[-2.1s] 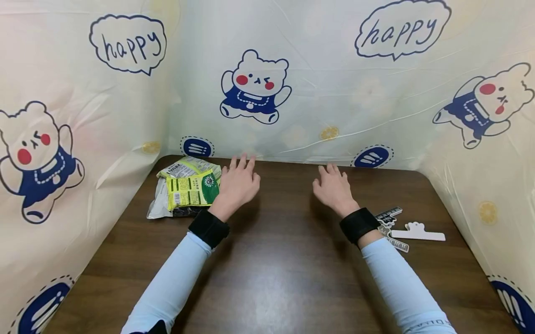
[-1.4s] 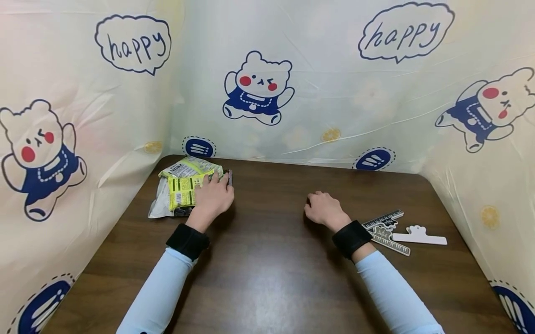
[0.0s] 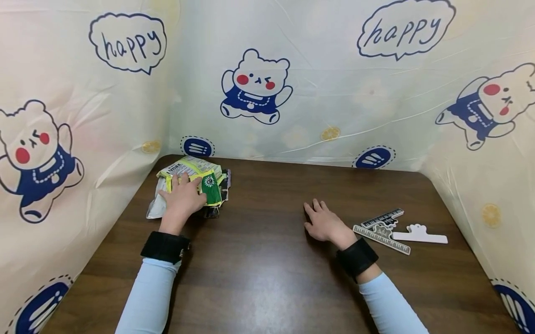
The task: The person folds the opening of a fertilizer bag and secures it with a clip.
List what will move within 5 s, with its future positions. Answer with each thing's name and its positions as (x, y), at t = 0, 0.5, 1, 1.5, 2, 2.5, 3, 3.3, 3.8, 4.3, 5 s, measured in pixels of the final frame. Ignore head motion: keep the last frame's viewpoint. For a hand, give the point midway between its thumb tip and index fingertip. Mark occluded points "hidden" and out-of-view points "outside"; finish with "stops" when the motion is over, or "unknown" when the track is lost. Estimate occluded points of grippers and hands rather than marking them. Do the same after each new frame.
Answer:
yellow and green fertilizer bag: (196, 189) (204, 192) (210, 196) (230, 199) (234, 200) (239, 202) (241, 203) (245, 204) (257, 207) (259, 211) (269, 217)
left hand: (193, 186) (204, 192) (207, 203) (224, 205) (227, 206) (227, 205) (225, 206) (228, 206) (241, 211) (239, 214) (252, 222)

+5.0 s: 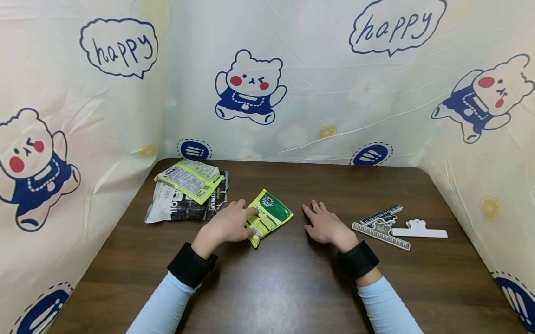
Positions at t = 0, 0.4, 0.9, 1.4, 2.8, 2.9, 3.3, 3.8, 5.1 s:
yellow and green fertilizer bag: (267, 217) (271, 221) (277, 225) (283, 230) (289, 241) (288, 242) (288, 245) (287, 237) (282, 227)
left hand: (250, 223) (256, 227) (263, 232) (269, 235) (267, 230) (266, 227) (275, 229) (289, 245) (270, 220)

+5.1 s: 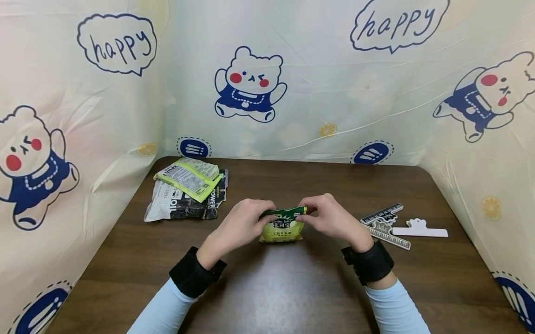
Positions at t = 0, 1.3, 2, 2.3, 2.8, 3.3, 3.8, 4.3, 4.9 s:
left hand: (270, 219) (270, 213) (273, 208) (273, 208) (271, 213) (265, 218) (268, 218) (265, 222) (264, 221)

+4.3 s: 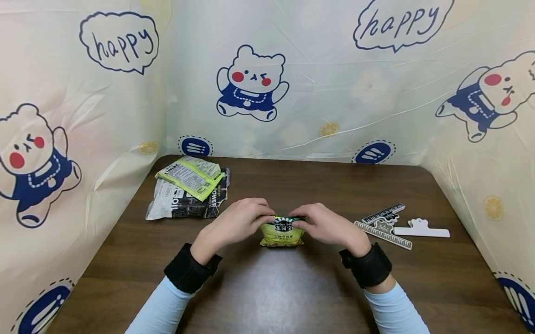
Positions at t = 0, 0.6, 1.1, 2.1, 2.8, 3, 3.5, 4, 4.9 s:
left hand: (266, 221) (265, 220) (263, 221) (276, 227) (275, 228) (274, 228) (273, 228) (272, 229) (269, 230)
right hand: (281, 222) (282, 225) (287, 227) (287, 231) (286, 232) (282, 230) (281, 229) (276, 229) (274, 230)

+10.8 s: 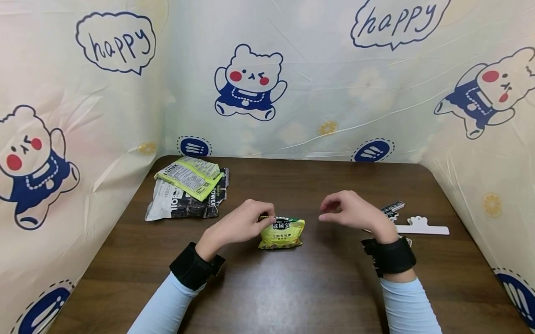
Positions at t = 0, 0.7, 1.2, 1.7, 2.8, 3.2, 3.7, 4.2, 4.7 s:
translucent ruler clip: (401, 239) (401, 239) (377, 231) (371, 227) (337, 225) (327, 222) (324, 214) (317, 214) (303, 221)
right hand: (314, 217) (380, 224) (373, 226) (366, 225) (328, 222) (321, 220) (318, 212) (315, 213) (303, 221)

